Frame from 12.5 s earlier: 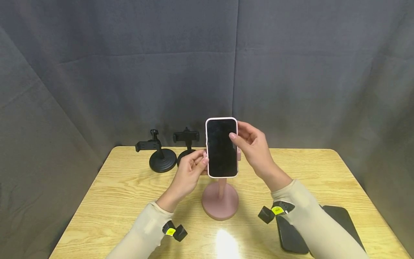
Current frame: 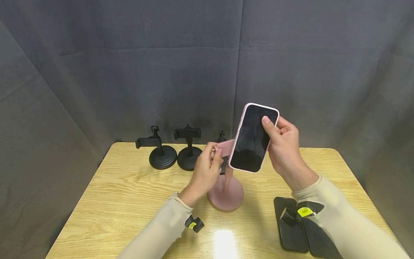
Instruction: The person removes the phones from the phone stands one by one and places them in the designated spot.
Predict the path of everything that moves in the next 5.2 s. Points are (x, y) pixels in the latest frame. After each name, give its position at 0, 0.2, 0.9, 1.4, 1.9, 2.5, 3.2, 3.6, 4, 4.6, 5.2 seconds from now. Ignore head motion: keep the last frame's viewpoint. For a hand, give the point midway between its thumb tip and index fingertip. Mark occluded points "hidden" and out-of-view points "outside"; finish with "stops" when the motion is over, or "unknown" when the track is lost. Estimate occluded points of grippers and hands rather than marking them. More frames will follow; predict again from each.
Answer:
smartphone in pink case: hidden (256, 144) (262, 162) (262, 171) (261, 174) (262, 181) (268, 189) (270, 191) (271, 192) (274, 195) (276, 195)
pink phone stand: hidden (228, 177) (227, 178) (228, 179) (227, 178) (227, 178) (229, 179) (230, 176) (233, 173) (238, 168) (245, 162)

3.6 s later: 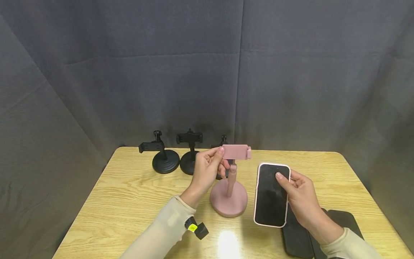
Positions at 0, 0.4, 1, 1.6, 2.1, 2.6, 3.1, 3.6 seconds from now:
smartphone in pink case: (272, 195) (274, 196) (277, 198) (279, 199) (281, 199) stops
pink phone stand: (232, 180) (235, 177) (240, 172) (247, 166) (250, 162) (251, 157) (252, 154) (255, 151)
left hand: (227, 149) (228, 145) (235, 140) (243, 133) (246, 128) (247, 124) (249, 122) (253, 118)
right hand: (271, 171) (273, 171) (274, 173) (277, 174) (279, 175) stops

